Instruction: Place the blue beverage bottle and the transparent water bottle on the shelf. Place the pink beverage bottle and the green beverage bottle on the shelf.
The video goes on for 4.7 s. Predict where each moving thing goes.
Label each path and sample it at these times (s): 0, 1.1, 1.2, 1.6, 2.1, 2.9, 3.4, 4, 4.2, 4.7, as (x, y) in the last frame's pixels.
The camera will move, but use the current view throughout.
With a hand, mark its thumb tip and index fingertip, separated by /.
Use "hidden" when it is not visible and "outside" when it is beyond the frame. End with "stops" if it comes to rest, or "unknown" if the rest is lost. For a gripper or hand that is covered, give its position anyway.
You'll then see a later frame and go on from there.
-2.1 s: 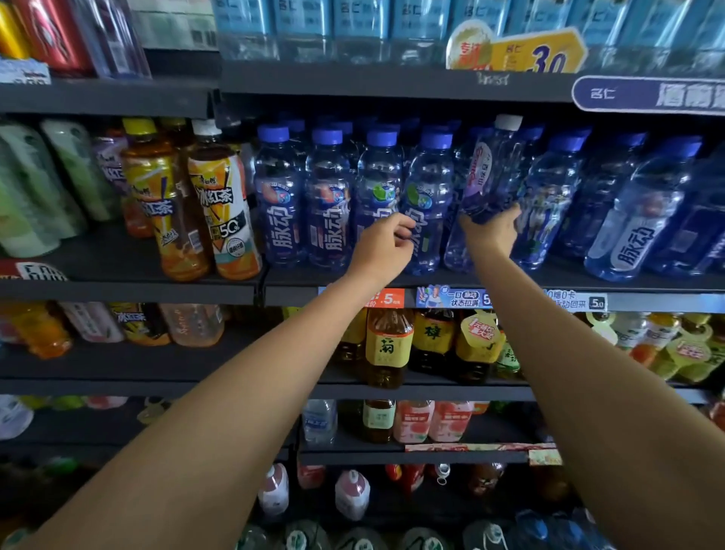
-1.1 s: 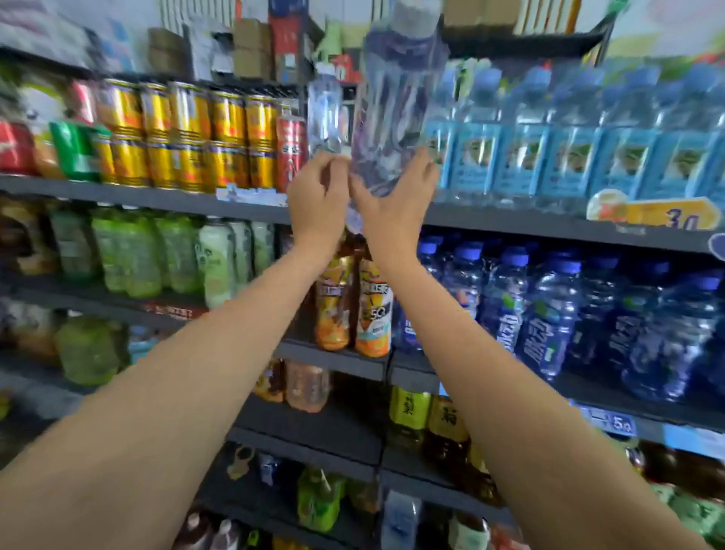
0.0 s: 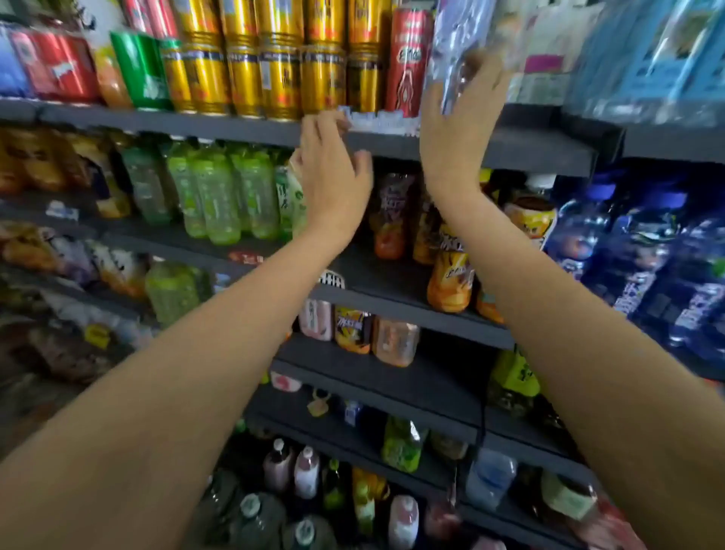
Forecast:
clear purple-tinted water bottle with white cap: (459, 48) hidden hidden hidden hidden (583, 127) (583, 127) hidden hidden hidden
blue Mizone drink bottle: (352, 412) (354, 406) (351, 409) (349, 452) (619, 449) outside outside outside outside hidden
left hand: (356, 153)/(347, 128) (313, 418)/(305, 401) (310, 426)/(303, 402) (357, 449)/(359, 418) (640, 474)/(681, 437) outside outside (602, 460)/(603, 438) (529, 482)/(520, 461) (489, 492)/(491, 477)
right hand: (438, 76)/(464, 55) (337, 406)/(365, 400) (334, 414)/(362, 407) (330, 458)/(358, 447) (597, 455)/(628, 446) outside outside (652, 530)/(622, 489) (600, 541)/(581, 507) (528, 502)/(525, 494)

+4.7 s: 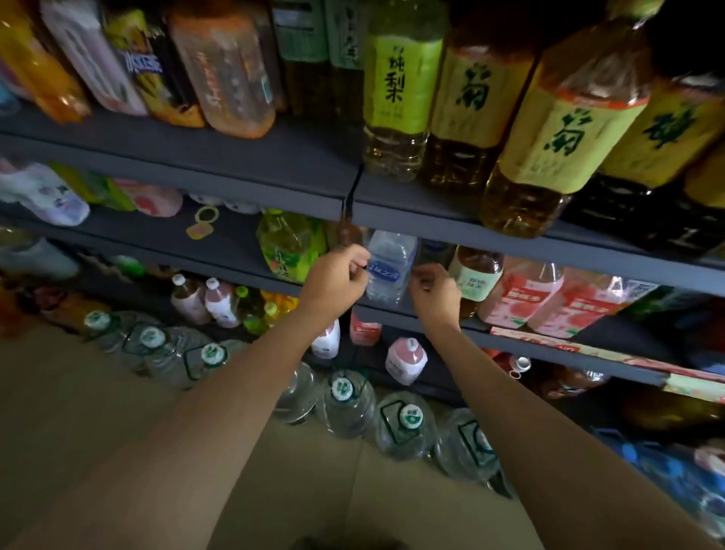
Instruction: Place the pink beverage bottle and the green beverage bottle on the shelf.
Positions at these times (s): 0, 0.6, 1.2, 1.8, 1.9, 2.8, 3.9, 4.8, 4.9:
pink yogurt drink bottle with white label: (45, 193) (45, 193) (45, 193) (45, 193) (45, 193) (45, 193) (146, 207) (212, 199) (212, 199)
left hand: (358, 270)/(366, 255) (357, 254)/(338, 231) (150, 275)/(132, 238) (72, 314)/(81, 283) (66, 301)/(78, 276) (105, 239)/(99, 211) (134, 224)/(135, 204) (191, 240)/(203, 233) (185, 243)/(197, 238)
right hand: (414, 278)/(415, 272) (412, 257)/(417, 266) (193, 295)/(233, 267) (171, 308)/(181, 283) (159, 303)/(167, 278) (114, 231)/(114, 220) (128, 226)/(145, 213) (186, 225)/(188, 211) (183, 235)/(180, 226)

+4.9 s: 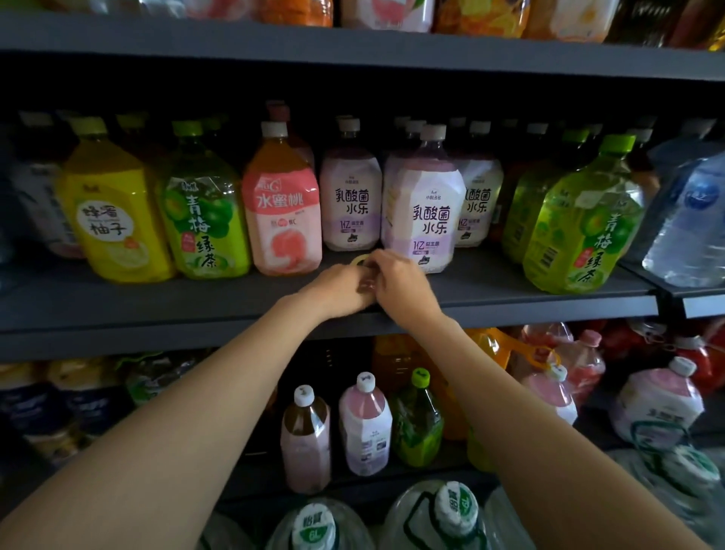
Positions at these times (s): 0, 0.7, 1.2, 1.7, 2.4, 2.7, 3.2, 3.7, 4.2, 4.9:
yellow ring-shaped promo tag: (364, 269) (425, 268) (468, 268) stops
pink peach oolong tea bottle: (306, 441) (306, 441) (306, 441) (306, 441) (306, 441) (306, 441) (306, 441) (306, 441) (308, 440) (233, 352)
left hand: (377, 291)/(380, 285) (481, 283)/(479, 260) (335, 251)/(337, 228) (148, 277)/(114, 232) (179, 317)/(178, 282) (212, 319)/(212, 282) (143, 277)/(108, 223) (231, 399)/(253, 376) (258, 419)/(278, 390) (197, 381)/(220, 327)
right hand: (385, 270)/(368, 262) (490, 259)/(488, 272) (410, 234)/(412, 234) (217, 287)/(198, 234) (248, 289)/(230, 270) (276, 283)/(277, 270) (151, 278)/(136, 211) (318, 364)/(286, 372) (286, 414)/(290, 396) (198, 249)/(227, 261)

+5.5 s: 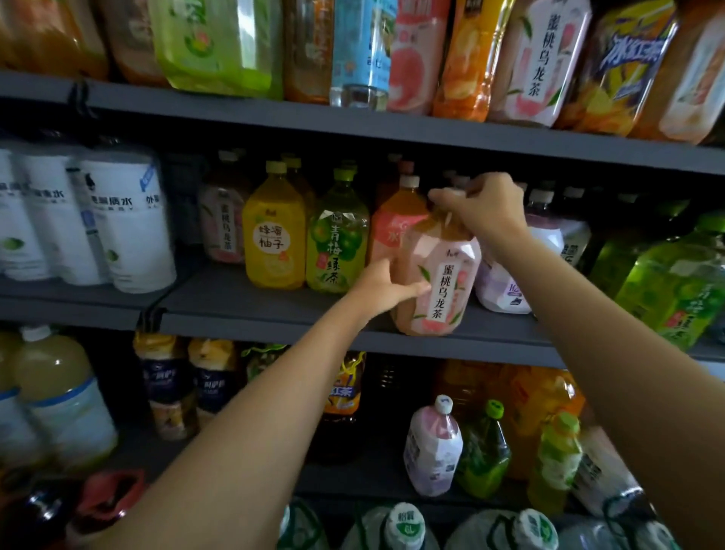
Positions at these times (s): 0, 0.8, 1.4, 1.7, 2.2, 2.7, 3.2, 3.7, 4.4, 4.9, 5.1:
pink peach oolong tea bottle: (437, 268) (272, 254) (213, 224) (203, 224) stops
pink yogurt drink bottle with white label: (434, 447) (434, 447) (434, 447) (434, 447) (434, 447) (434, 447) (406, 464) (445, 333) (475, 270) (471, 248) (468, 249)
left hand: (432, 286)/(412, 266) (263, 280)/(244, 253) (199, 276)/(184, 252) (207, 299)/(204, 270) (355, 392)/(359, 372) (400, 442)/(413, 405) (404, 478)/(396, 411) (474, 326)/(444, 261) (472, 316)/(441, 265) (444, 277)/(438, 271) (449, 315)/(456, 304)
right hand: (430, 189)/(455, 204) (270, 267)/(294, 237) (222, 312)/(215, 273) (225, 304)/(224, 272) (378, 363)/(373, 375) (430, 416)/(432, 393) (405, 436)/(397, 427) (444, 264)/(451, 244) (484, 241)/(503, 208) (485, 321)/(464, 276) (509, 323)/(492, 329)

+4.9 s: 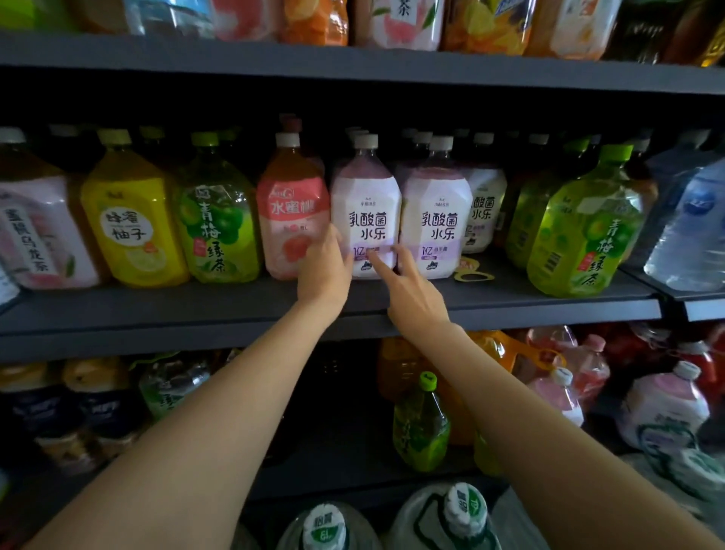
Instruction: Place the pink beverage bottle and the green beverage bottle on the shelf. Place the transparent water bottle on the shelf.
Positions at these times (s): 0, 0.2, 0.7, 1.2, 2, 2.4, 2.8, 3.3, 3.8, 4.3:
green plum tea bottle: (421, 423) (421, 423) (420, 431) (344, 448) (197, 242) stops
clear water bottle with light blue label and cap: (168, 17) (168, 17) (168, 17) (168, 17) (168, 17) (168, 17) (168, 17) outside outside outside
left hand: (345, 249)/(338, 243) (350, 291)/(359, 277) (368, 412)/(386, 383) (331, 471)/(338, 400) (204, 237)/(177, 204) (196, 249)/(182, 215) (80, 80)/(68, 44) outside outside outside
right hand: (396, 292)/(369, 245) (413, 291)/(400, 299) (410, 405)/(411, 371) (343, 418)/(330, 398) (198, 276)/(242, 221) (192, 257)/(242, 224) (173, 89)/(170, 66) outside outside outside

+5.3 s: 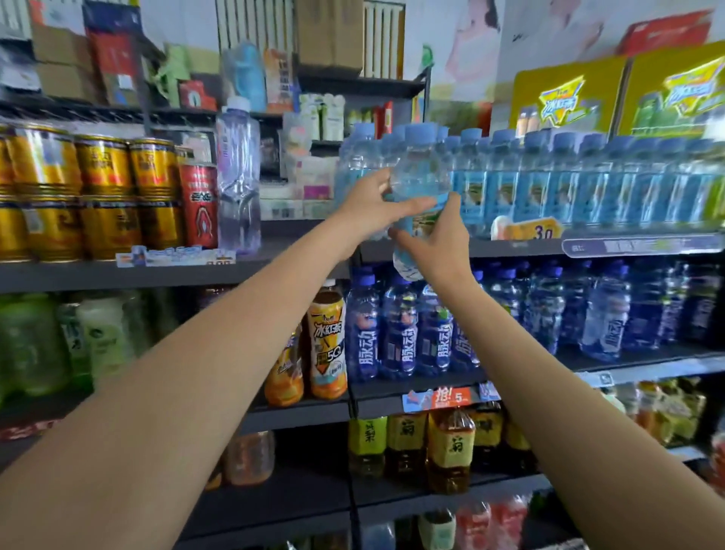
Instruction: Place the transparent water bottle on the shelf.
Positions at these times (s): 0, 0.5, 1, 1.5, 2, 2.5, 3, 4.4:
clear water bottle with light blue label and cap: (419, 202) (470, 185) (447, 180) (473, 183) (441, 181) (435, 181) (380, 180) (439, 177)
left hand: (438, 199)/(411, 179) (392, 195)/(370, 175) (403, 220)/(384, 183) (379, 200)/(362, 161) (391, 208)/(365, 160) (385, 202)/(357, 188) (361, 207)/(355, 190) (378, 204)/(361, 198)
right hand: (388, 224)/(442, 187) (447, 196)/(480, 180) (428, 192)/(466, 172) (444, 193)/(489, 176) (415, 193)/(451, 183) (406, 193)/(442, 180) (357, 189)/(394, 176) (412, 182)/(450, 178)

